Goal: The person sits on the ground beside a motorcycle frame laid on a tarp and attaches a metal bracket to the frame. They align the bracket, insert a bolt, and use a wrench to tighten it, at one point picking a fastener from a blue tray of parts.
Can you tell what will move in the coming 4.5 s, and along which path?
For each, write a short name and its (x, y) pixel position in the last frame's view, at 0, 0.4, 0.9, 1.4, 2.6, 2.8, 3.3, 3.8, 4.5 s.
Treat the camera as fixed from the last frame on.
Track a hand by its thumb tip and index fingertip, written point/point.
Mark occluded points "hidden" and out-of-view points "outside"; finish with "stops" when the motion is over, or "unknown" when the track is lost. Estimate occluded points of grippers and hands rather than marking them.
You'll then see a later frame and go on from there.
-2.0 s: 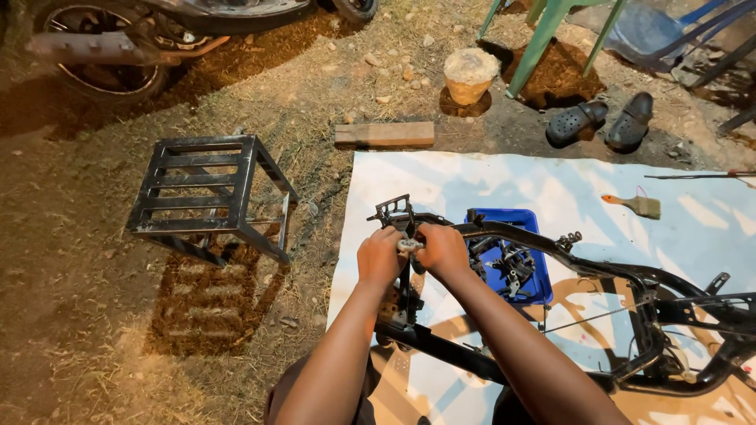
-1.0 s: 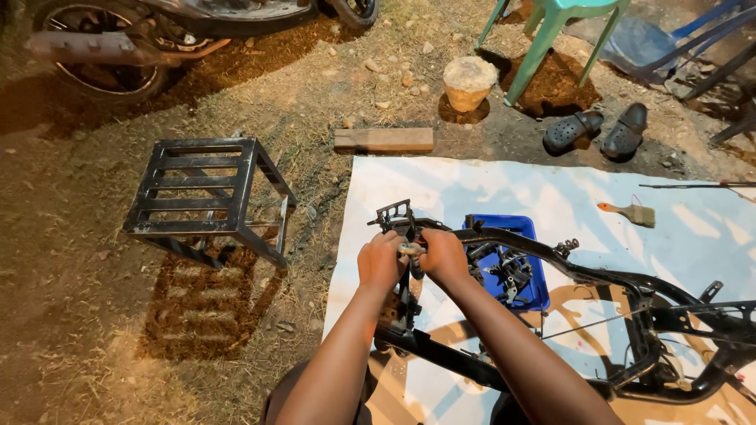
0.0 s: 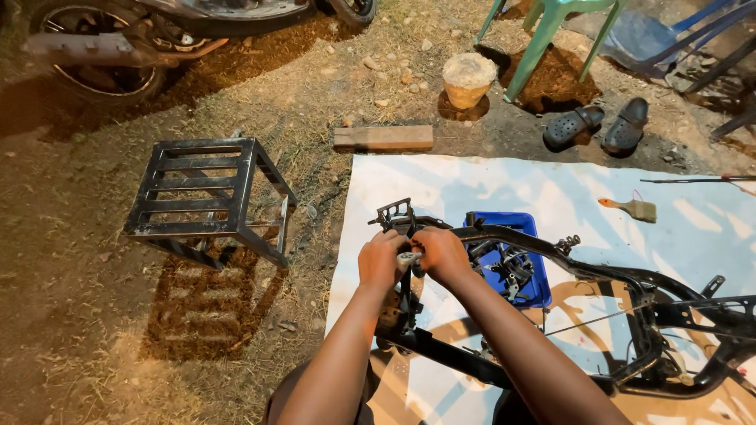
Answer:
silver ratchet wrench: (412, 257) (412, 256) (413, 255) (416, 253) (418, 251) (419, 253) (420, 252) (422, 248) (442, 242)
left hand: (408, 254)/(406, 246) (412, 252)/(407, 246) (407, 255)/(407, 245) (404, 256)/(407, 245) (407, 256)/(406, 245) (405, 258)/(407, 246) (383, 252)/(389, 245) (368, 255)/(380, 263) (372, 239)/(385, 255)

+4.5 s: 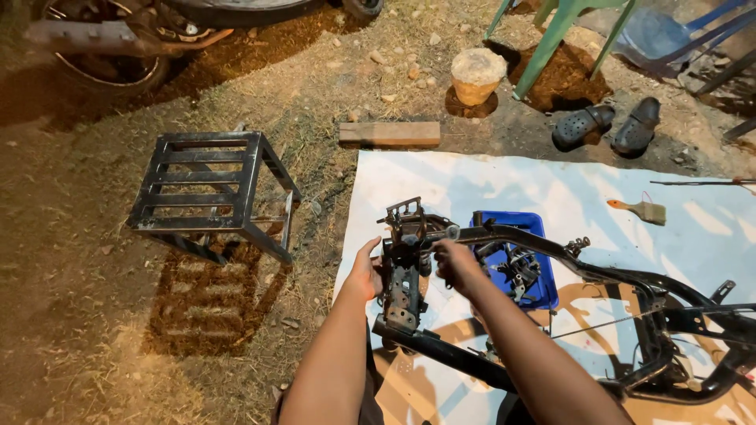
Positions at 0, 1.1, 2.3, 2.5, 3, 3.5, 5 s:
silver ratchet wrench: (450, 241) (508, 241) (451, 257) (446, 256) (437, 251) (449, 253) (507, 242)
left hand: (378, 236)/(391, 253) (381, 235)/(400, 252) (386, 235)/(406, 253) (385, 235)/(407, 255) (379, 236)/(389, 246) (369, 234)/(379, 240) (410, 261)/(405, 256)
right hand: (433, 244)/(435, 251) (494, 235)/(493, 253) (429, 255)/(431, 265) (423, 254)/(424, 265) (421, 259)/(425, 255) (425, 255)/(427, 261) (503, 229)/(496, 228)

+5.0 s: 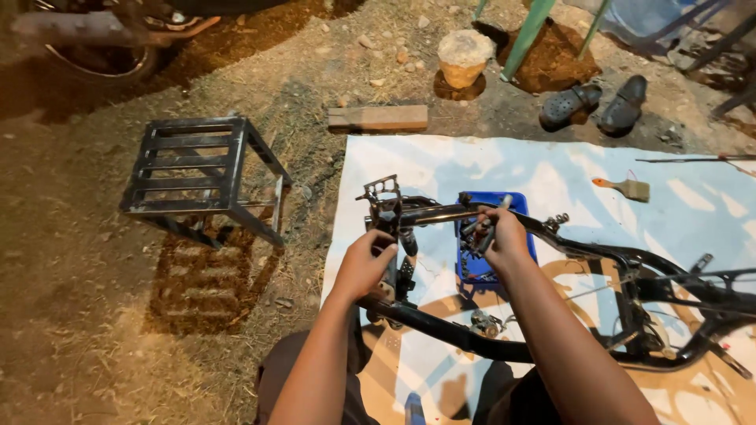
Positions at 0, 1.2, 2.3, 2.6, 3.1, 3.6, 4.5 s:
silver ratchet wrench: (495, 224) (404, 196) (398, 215) (393, 225) stops
black motorcycle frame: (560, 289) (531, 276) (537, 280) stops
left hand: (394, 245)/(389, 240) (375, 219)/(370, 207) (380, 231)/(375, 226) (377, 232)/(374, 228) (375, 233)/(373, 226) (380, 221)/(376, 210) (382, 227)/(376, 216)
right hand: (491, 211)/(484, 210) (383, 209)/(388, 203) (405, 213)/(395, 228) (393, 227)/(398, 238) (390, 230)/(395, 229) (392, 229)/(396, 230) (390, 219)/(401, 238)

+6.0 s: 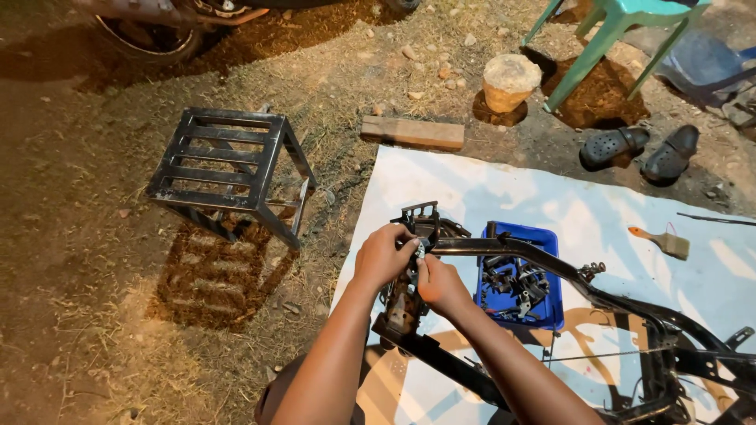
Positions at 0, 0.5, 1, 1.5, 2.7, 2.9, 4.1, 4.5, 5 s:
silver ratchet wrench: (422, 254) (423, 252) (427, 246) (427, 251) (428, 252) (430, 251) (426, 251) (438, 249) (433, 251)
left hand: (416, 242)/(410, 242) (395, 223)/(389, 226) (419, 229)/(404, 210) (421, 239)/(407, 205) (422, 239)/(405, 207) (423, 239)/(406, 206) (425, 238)/(410, 209) stops
right hand: (419, 262)/(424, 269) (420, 259)/(427, 265) (424, 260)/(433, 259) (422, 260)/(424, 266) (426, 267)/(427, 276) (427, 276)/(425, 270) (420, 262)/(418, 275) (439, 259)/(445, 262) (428, 271)/(434, 266)

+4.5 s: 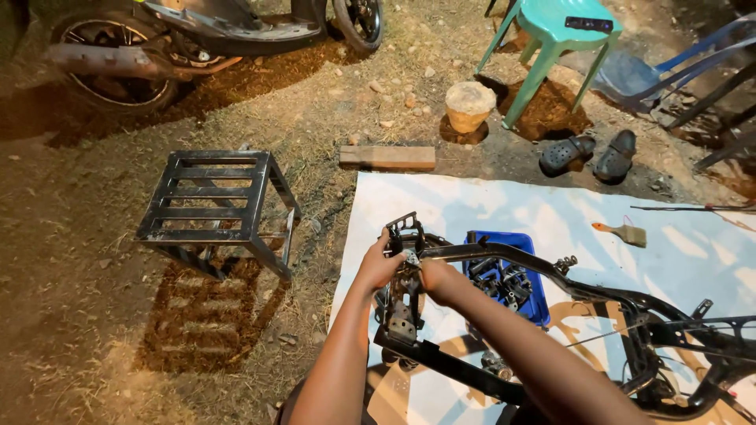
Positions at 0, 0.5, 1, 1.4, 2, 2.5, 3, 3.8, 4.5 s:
right hand: (417, 270)/(423, 273) (408, 283)/(412, 278) (413, 278)/(418, 279) (423, 271)/(434, 265) (402, 277)/(401, 281) (424, 266)/(433, 257) (407, 280)/(402, 275) (415, 276)/(425, 269) (406, 292)/(415, 255)

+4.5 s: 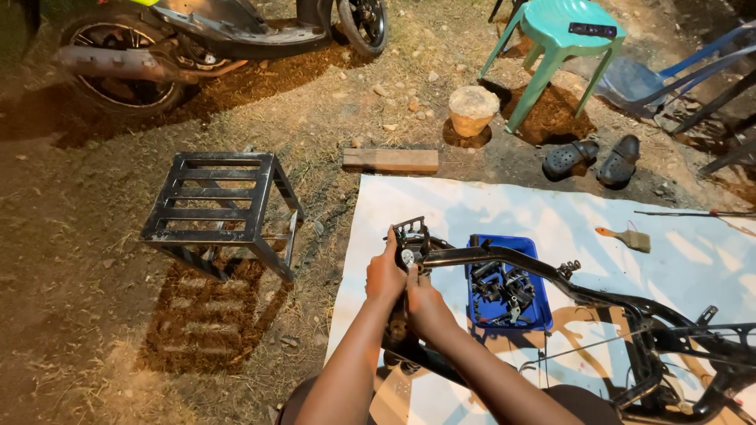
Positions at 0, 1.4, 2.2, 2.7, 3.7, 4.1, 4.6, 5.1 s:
left hand: (406, 267)/(388, 226) (397, 262)/(395, 221) (397, 270)/(399, 254) stops
right hand: (409, 299)/(418, 261) (452, 282)/(423, 254) (410, 307)/(413, 271) (416, 304)/(418, 268) (426, 295)/(432, 286) (434, 296)/(431, 287) (424, 295)/(430, 286) (435, 287)/(431, 275)

